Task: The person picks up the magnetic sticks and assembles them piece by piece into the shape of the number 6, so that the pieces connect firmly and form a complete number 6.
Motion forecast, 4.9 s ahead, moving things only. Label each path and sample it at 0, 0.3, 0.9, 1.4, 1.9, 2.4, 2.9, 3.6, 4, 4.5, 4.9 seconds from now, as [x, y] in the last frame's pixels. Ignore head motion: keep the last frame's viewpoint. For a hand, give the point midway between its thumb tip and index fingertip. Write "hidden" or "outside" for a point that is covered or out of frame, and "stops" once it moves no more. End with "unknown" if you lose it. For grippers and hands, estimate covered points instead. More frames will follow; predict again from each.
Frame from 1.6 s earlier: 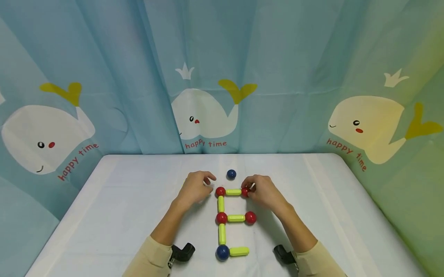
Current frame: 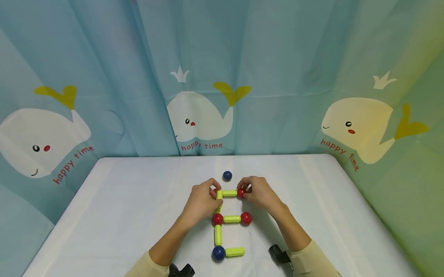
lime green magnetic stick: [219, 199] [235, 216] [248, 232] stops
dark blue magnetic ball: [227, 176] [227, 176] [227, 176] [227, 176] [227, 176] [227, 176] [227, 176] [227, 176] [229, 177] [238, 182] [247, 203]
left hand: [230, 196] [246, 215] [258, 230] [260, 231] [255, 232] [234, 211] [228, 220] stops
right hand: [250, 193] [251, 193] [251, 192] [251, 193] [251, 193] [251, 193] [249, 191] [237, 175] [238, 176] [248, 182] [256, 204]

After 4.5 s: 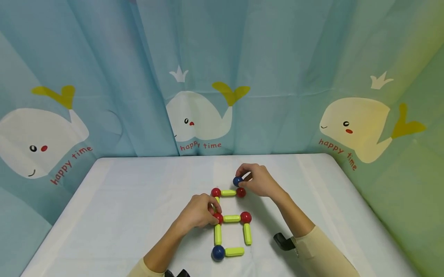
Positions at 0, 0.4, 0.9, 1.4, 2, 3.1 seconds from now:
dark blue magnetic ball: [237, 182] [247, 203] [255, 237] [254, 249] [251, 250] [251, 251]
left hand: [228, 220] [227, 220] [227, 220] [227, 219] [227, 220] [232, 254]
right hand: [247, 182] [255, 203] [261, 239] [262, 251] [258, 252] [253, 220]

